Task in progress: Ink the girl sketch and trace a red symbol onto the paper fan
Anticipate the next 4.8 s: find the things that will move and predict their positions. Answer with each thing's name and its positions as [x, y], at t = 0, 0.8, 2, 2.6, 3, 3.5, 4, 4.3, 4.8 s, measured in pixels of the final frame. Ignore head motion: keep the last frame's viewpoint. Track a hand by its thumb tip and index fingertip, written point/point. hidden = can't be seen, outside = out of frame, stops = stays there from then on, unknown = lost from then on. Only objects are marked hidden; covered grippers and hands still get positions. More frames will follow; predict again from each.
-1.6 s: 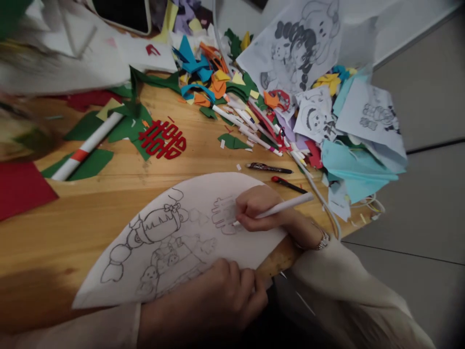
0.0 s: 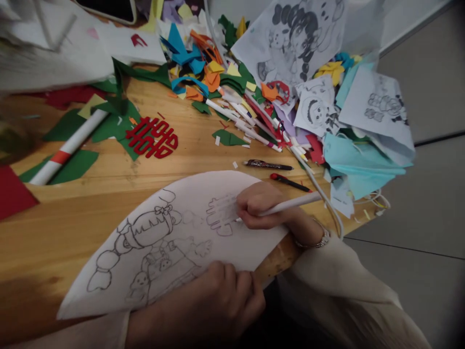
white marker pen: [279, 207] [278, 213] [284, 204] [280, 206] [277, 209] [276, 208] [278, 198] [279, 199] [283, 196]
right hand: [238, 217]/[264, 217] [240, 227]/[267, 219] [245, 213]/[275, 209] [239, 216]/[266, 215] [237, 218]/[262, 220] [237, 221]/[258, 219] [241, 209]/[265, 209] [242, 207]/[266, 208] [245, 207]/[270, 206]

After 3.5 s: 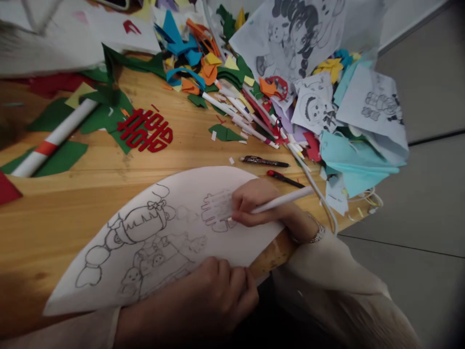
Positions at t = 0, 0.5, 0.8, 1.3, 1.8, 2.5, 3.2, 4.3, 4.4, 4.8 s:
white marker pen: [271, 205] [274, 195] [275, 195] [278, 192] [278, 193] [280, 188] [276, 193] [282, 187] stops
right hand: [232, 217]/[253, 215] [237, 205]/[260, 205] [237, 204]/[262, 205] [240, 203]/[265, 203] [241, 204]/[265, 203] [242, 196]/[269, 198] [237, 203]/[261, 203] [242, 194]/[272, 196] [242, 192]/[271, 195] [241, 187]/[268, 194]

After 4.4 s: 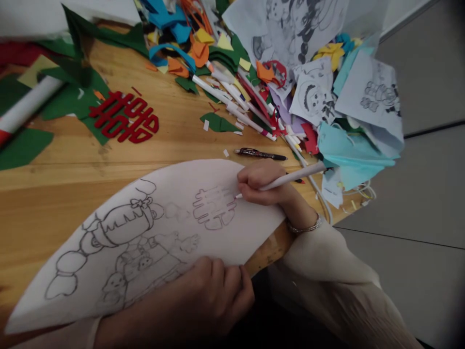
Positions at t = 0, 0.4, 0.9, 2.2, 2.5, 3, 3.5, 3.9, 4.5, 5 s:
white marker pen: [280, 181] [280, 178] [276, 179] [278, 180] [276, 179] [272, 183] [274, 182] [269, 182] [266, 183] [256, 177]
right hand: [237, 187]/[268, 190] [236, 182]/[264, 189] [232, 194]/[260, 191] [236, 179]/[260, 189] [232, 180]/[258, 189] [229, 186]/[250, 194] [232, 179]/[252, 191] [228, 181]/[247, 190] [226, 183]/[244, 190] [212, 185]/[234, 186]

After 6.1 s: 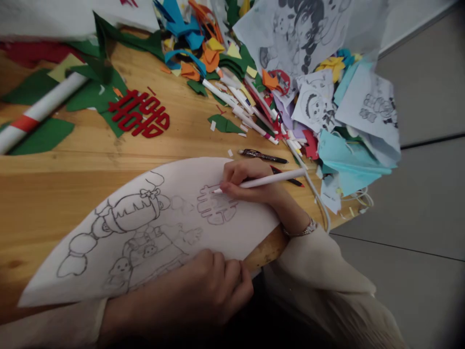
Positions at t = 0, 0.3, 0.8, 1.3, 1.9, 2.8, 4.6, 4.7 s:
white marker pen: [260, 181] [257, 183] [257, 183] [266, 179] [268, 176] [269, 178] [254, 194] [256, 194]
right hand: [221, 187]/[243, 190] [217, 190]/[238, 193] [218, 188]/[241, 191] [227, 180]/[248, 187] [226, 182]/[248, 185] [228, 179]/[249, 184] [212, 204]/[229, 206] [214, 198]/[234, 202]

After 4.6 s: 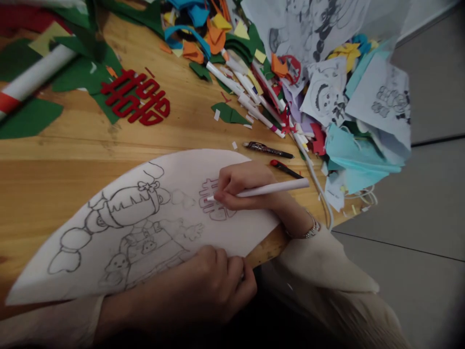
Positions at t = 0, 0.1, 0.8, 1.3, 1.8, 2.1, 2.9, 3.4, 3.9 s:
white marker pen: [259, 190] [262, 189] [266, 186] [268, 186] [282, 175] [280, 178] [287, 173] [285, 176] [276, 184]
right hand: [214, 199]/[232, 201] [217, 193]/[237, 197] [221, 194]/[246, 198] [221, 190]/[245, 197] [240, 183]/[267, 186] [236, 188]/[263, 189] [242, 178]/[269, 184] [241, 179]/[269, 187] [232, 196]/[255, 201]

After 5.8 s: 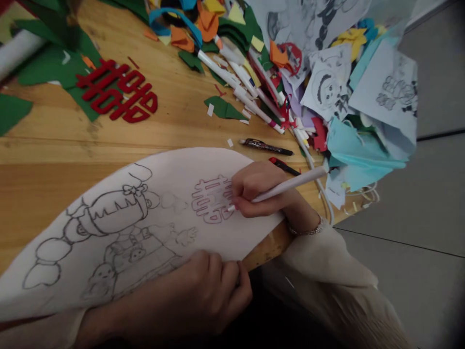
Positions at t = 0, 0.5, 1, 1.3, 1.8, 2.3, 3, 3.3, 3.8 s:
white marker pen: [279, 189] [277, 191] [270, 172] [265, 177] [268, 176] [267, 178] [264, 184] [269, 180] [275, 176]
right hand: [229, 200]/[255, 202] [231, 205]/[256, 204] [223, 179]/[248, 185] [215, 186]/[240, 190] [220, 182]/[247, 186] [220, 189]/[247, 191] [216, 197]/[242, 197] [220, 191]/[249, 191] [229, 185]/[262, 187]

